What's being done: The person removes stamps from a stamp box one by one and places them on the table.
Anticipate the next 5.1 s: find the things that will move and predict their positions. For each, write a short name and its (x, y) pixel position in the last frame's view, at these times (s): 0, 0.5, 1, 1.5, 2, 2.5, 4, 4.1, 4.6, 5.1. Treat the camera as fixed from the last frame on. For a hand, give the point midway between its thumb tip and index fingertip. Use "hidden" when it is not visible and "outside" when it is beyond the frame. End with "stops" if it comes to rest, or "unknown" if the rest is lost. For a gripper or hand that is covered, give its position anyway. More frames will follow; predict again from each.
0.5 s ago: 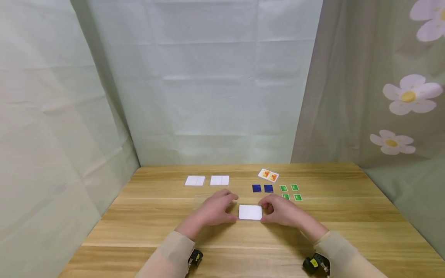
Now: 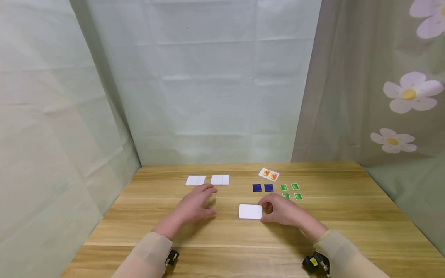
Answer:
clear plastic lid: (204, 201) (204, 201) (206, 201) (208, 200) (224, 202) (244, 206) (249, 210) (249, 210) (250, 210) (242, 210)
left hand: (209, 202) (197, 202) (194, 202) (196, 202) (211, 202) (231, 205) (238, 212) (239, 212) (240, 212) (233, 211)

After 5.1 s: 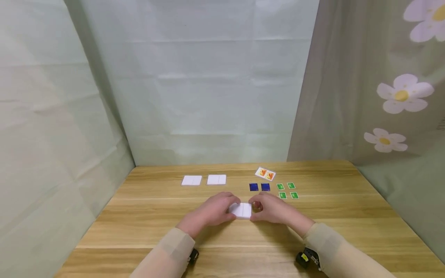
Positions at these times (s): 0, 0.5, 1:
white stamp box base: (241, 210) (227, 208) (208, 205)
clear plastic lid: (241, 209) (227, 208) (208, 205)
left hand: (230, 211) (217, 209) (198, 206)
right hand: (242, 213) (227, 211) (227, 203)

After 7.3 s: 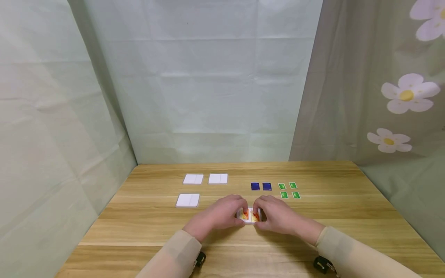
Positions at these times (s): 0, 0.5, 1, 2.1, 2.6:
clear plastic lid: (250, 214) (250, 214) (242, 209) (219, 200) (219, 200)
left hand: (238, 220) (238, 218) (229, 211) (208, 202) (209, 203)

